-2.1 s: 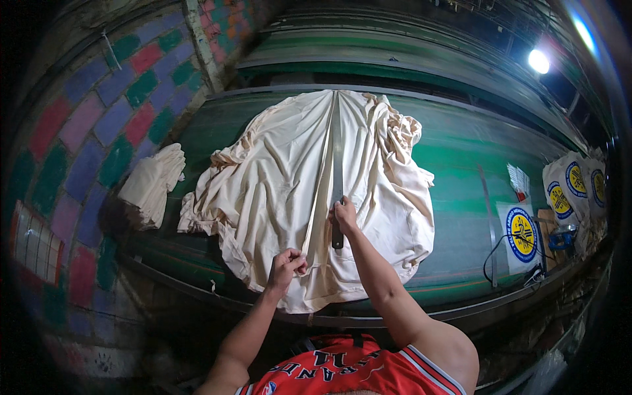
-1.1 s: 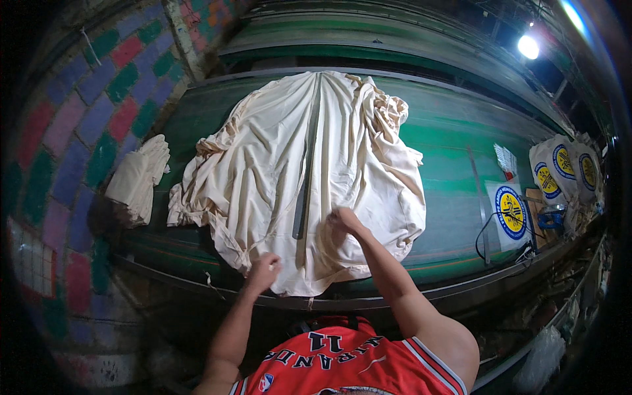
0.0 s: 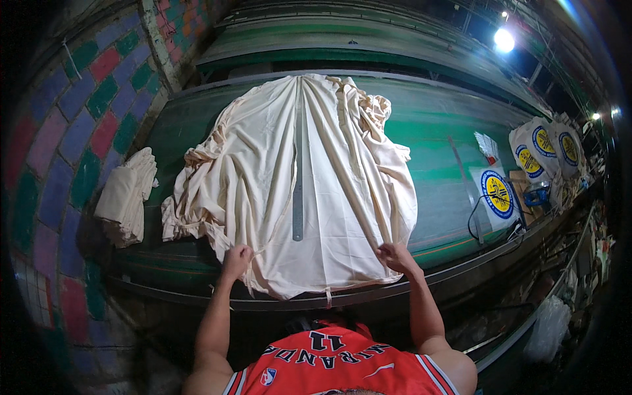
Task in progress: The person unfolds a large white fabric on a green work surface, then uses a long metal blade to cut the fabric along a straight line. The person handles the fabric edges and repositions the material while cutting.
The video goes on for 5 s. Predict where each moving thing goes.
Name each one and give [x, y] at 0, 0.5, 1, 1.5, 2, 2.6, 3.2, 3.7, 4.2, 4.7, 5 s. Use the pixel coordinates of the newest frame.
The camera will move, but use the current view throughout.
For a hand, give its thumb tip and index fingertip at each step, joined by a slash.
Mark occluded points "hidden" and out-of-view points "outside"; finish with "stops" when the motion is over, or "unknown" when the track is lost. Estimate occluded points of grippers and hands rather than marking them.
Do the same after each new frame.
large cream-white fabric: [301, 184] [235, 204] [235, 204] [327, 178] [359, 177] [358, 179] [345, 176] [373, 167] [353, 172] [351, 174] [356, 174]
long thin metal blade: [467, 187] [467, 187] [467, 187] [467, 187] [467, 187] [467, 187] [467, 187] [465, 178] [464, 186] [469, 161] [461, 147]
left hand: [253, 251]/[254, 251] outside/[243, 384] outside/[271, 380] [417, 281]/[424, 269] [411, 248]/[405, 241] [396, 266]/[385, 261] [406, 231]/[401, 230] [432, 199]/[428, 195] [414, 197]/[406, 185] [414, 205]/[417, 199] [429, 204]/[426, 198]
right hand: [375, 254]/[380, 256] [307, 260]/[308, 255] [319, 257]/[319, 254] [400, 218]/[405, 214] [436, 211]/[433, 209] [435, 230]/[434, 229] [425, 213]/[423, 212] [466, 205]/[471, 200] [466, 201]/[466, 201] [461, 177]/[460, 173] [460, 161]/[458, 154]

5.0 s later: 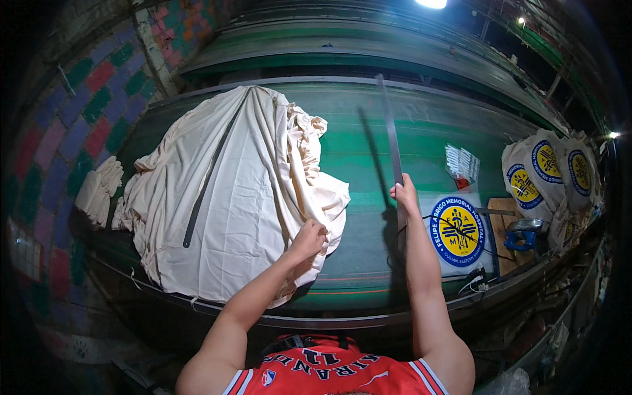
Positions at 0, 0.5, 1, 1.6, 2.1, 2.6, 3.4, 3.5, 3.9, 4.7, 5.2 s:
large cream-white fabric: [235, 194] [227, 194] [227, 194] [229, 192] [233, 189] [235, 191] [245, 191] [247, 191] [252, 189] [242, 193] [237, 196]
long thin metal blade: [397, 166] [287, 185] [289, 181] [340, 155] [326, 173] [339, 175] [351, 151] [362, 146] [366, 164] [366, 196] [356, 203]
left hand: [323, 236]/[324, 228] [295, 193]/[298, 190] [285, 185]/[291, 185] [313, 270]/[300, 243] [308, 267]/[314, 253] [306, 276]/[307, 260] [329, 275]/[331, 266] [335, 278]/[340, 270] [332, 266]/[333, 254] [297, 264]/[299, 257] [287, 251]/[289, 247]
right hand: [397, 184]/[397, 175] [327, 212]/[322, 207] [317, 242]/[316, 245] [340, 164]/[338, 170] [328, 198]/[327, 203] [345, 197]/[341, 202] [361, 164]/[357, 168] [366, 158]/[362, 162] [373, 190]/[370, 196] [360, 248]/[372, 236] [319, 214]/[310, 211]

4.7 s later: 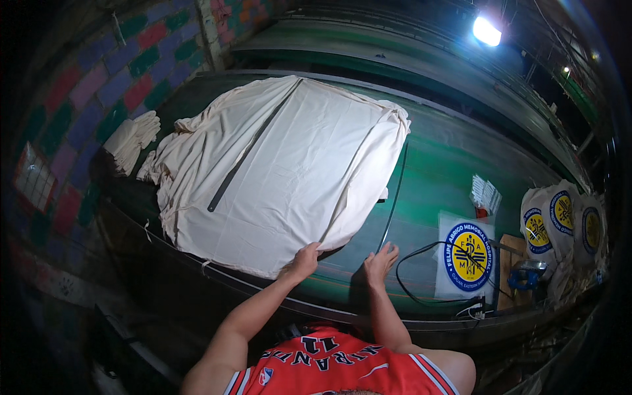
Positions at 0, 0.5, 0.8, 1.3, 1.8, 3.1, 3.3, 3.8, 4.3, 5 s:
large cream-white fabric: [278, 174] [271, 176] [283, 175] [277, 177] [266, 179] [248, 170] [247, 169] [238, 169] [229, 168] [229, 164]
long steel ruler with hole: [250, 147] [250, 147] [250, 147] [250, 147] [250, 147] [256, 147] [255, 148] [260, 150] [220, 166] [196, 153]
left hand: [316, 251]/[319, 245] [310, 237]/[312, 234] [313, 247]/[315, 246] [265, 265]/[266, 254] [223, 254]/[224, 252] [173, 215]/[169, 208] [175, 218]/[172, 211] [177, 224]/[174, 215] [166, 191]/[167, 184] [164, 197]/[167, 198]
right hand: [378, 250]/[392, 241] [347, 209]/[339, 204] [382, 237]/[382, 241] [339, 259]/[341, 254] [280, 257]/[280, 252] [226, 199]/[239, 199] [226, 198]/[238, 201] [235, 205]/[242, 209] [188, 240]/[189, 246] [179, 207]/[181, 214]

